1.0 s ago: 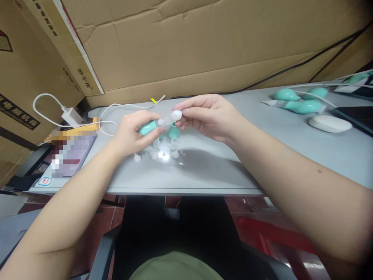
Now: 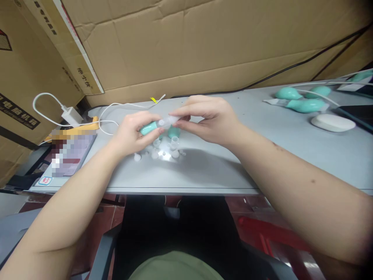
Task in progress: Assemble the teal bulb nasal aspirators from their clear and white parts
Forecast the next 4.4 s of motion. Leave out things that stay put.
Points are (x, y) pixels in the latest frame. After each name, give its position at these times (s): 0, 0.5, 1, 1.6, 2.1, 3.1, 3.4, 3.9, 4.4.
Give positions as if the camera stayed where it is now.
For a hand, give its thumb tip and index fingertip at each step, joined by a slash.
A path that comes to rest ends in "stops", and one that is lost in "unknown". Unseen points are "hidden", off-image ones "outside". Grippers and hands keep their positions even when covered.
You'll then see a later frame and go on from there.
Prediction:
teal bulb with clear tube: (150, 128) (149, 129) (148, 130) (148, 131) (147, 131) (150, 136) (151, 137) (150, 135) (160, 135)
white nozzle tip: (174, 120) (173, 121) (172, 124) (171, 126) (170, 127) (172, 130) stops
left hand: (164, 129)/(164, 125) (166, 131)/(165, 127) (166, 133)/(163, 130) (165, 133)/(164, 132) (164, 133)/(163, 134) (162, 135)/(160, 133) (163, 135)/(160, 133) (164, 134)/(161, 132) (166, 134)/(157, 133)
right hand: (172, 122)/(166, 121) (171, 126)/(165, 123) (171, 128)/(163, 126) (170, 131)/(164, 130) (172, 129)/(166, 129) (171, 131)/(170, 134) (170, 132)/(170, 134) (170, 131)/(170, 130) (168, 134)/(182, 139)

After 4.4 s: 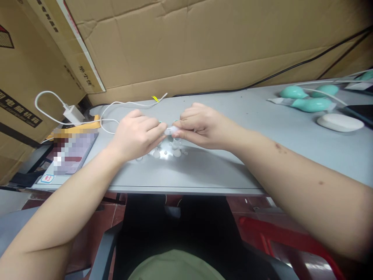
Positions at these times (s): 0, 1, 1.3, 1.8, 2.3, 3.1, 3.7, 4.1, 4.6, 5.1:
teal bulb with clear tube: (162, 134) (197, 113) (190, 124) (193, 121) stops
white nozzle tip: (174, 130) (207, 83) (194, 103) (197, 102) (201, 102) stops
white nozzle tip: (177, 153) (177, 153) (177, 153) hidden hidden (165, 122) (166, 125) stops
left hand: (168, 133)/(159, 132) (162, 123)/(163, 113) (172, 137)/(174, 134) (178, 149)/(178, 148) (174, 146)/(172, 151) (160, 128)/(156, 129) (165, 131)/(167, 122) (164, 128)/(166, 125) (163, 128)/(165, 127) (163, 128)/(165, 130)
right hand: (170, 133)/(184, 138) (192, 90)/(203, 99) (189, 112)/(196, 114) (196, 101)/(199, 106) (190, 148)/(196, 153) (187, 138)/(193, 143) (168, 129)/(171, 127) (168, 128)/(168, 127) (169, 125)/(171, 128) (166, 130)/(174, 127)

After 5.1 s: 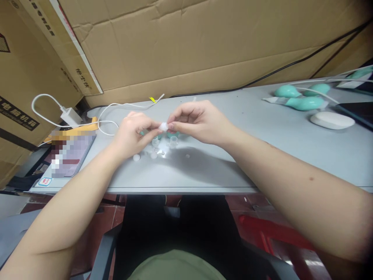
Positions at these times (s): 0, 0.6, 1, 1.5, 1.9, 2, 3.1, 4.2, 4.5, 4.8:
white nozzle tip: (163, 127) (165, 130) (167, 133) (168, 130) (173, 153) (175, 155) stops
clear plastic tube: (173, 142) (173, 142) (173, 142) (173, 142) (173, 142) (173, 142) (176, 145) (160, 124) stops
small clear valve cap: (188, 156) (188, 156) (188, 156) (188, 156) hidden hidden hidden (172, 123) (169, 124) (166, 124)
left hand: (160, 129)/(162, 131) (163, 133)/(162, 133) (164, 133)/(163, 136) (165, 133)/(170, 132) (171, 151)/(172, 155) (172, 152)/(172, 156) (170, 144)/(173, 142) (162, 122)/(161, 110) (166, 123)/(165, 113) (168, 125)/(166, 116)
right hand: (162, 131)/(170, 128) (164, 136)/(168, 132) (162, 139)/(169, 133) (168, 129)/(181, 126) (191, 155)/(201, 154) (190, 155)/(202, 154) (191, 149)/(194, 150) (167, 128)/(173, 121) (166, 129)/(173, 127) (165, 129)/(170, 128)

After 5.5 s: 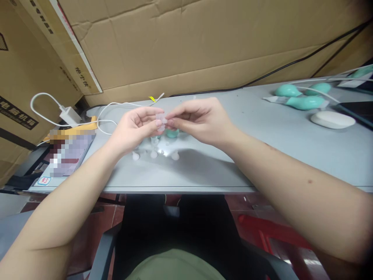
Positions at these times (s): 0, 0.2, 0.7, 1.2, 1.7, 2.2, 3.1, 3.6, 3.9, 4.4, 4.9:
left hand: (168, 120)/(164, 113) (169, 122)/(165, 113) (170, 125)/(166, 115) (170, 121)/(170, 111) (173, 128)/(172, 122) (169, 132)/(169, 130) (169, 133)/(168, 128) (170, 131)/(166, 127) (171, 129)/(166, 128) (170, 129)/(167, 124) (158, 115)/(154, 105)
right hand: (164, 126)/(167, 124) (163, 125)/(167, 122) (161, 129)/(168, 126) (162, 127)/(166, 119) (166, 129)/(165, 125) (165, 131)/(166, 130) (165, 130)/(166, 131) (164, 129)/(165, 131) (163, 128)/(164, 131) (164, 127)/(164, 127) (168, 116)/(166, 112)

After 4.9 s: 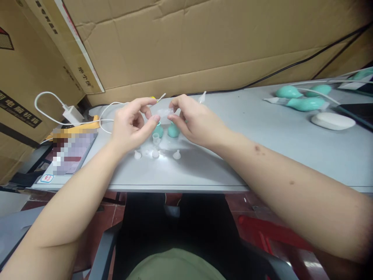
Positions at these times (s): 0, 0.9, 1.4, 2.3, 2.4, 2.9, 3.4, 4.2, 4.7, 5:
clear plastic tube: (166, 115) (175, 97) (177, 111) (176, 122) (175, 122) (172, 121) stops
teal bulb: (173, 131) (171, 119) (143, 108) (153, 125) stops
left hand: (161, 115)/(157, 104) (170, 126)/(164, 111) (154, 108)/(151, 104) (161, 129)/(162, 123) (162, 130)/(163, 124) (164, 130)/(162, 126) stops
right hand: (170, 116)/(168, 112) (173, 101)/(176, 100) (171, 116)/(184, 111) (171, 129)/(181, 120) (170, 128)/(180, 119) (170, 135)/(179, 121) (169, 131)/(176, 122) (166, 134)/(179, 125) (165, 132)/(182, 125) (164, 134)/(185, 127)

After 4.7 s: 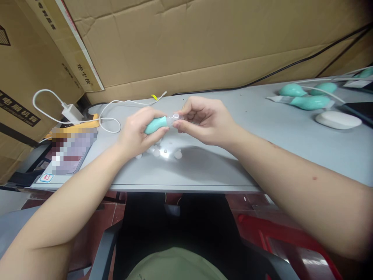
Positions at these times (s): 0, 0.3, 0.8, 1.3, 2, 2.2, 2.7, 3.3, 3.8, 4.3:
white nozzle tip: (178, 154) (178, 154) (178, 154) (178, 154) (178, 145) (178, 141) (178, 140) (180, 128) (180, 116) (181, 117)
clear plastic tube: (173, 121) (173, 120) (172, 124) (168, 117) (164, 118) (165, 119) stops
teal bulb: (156, 124) (156, 124) (156, 128) (150, 122) (148, 122) (149, 123) stops
right hand: (167, 131)/(184, 124) (166, 133)/(187, 126) (166, 137)/(181, 130) (169, 134)/(179, 122) (176, 153)/(175, 150) (178, 149)/(175, 142) (178, 147)/(175, 139) (176, 131)/(177, 125) (177, 123)/(183, 112) (169, 125)/(176, 116)

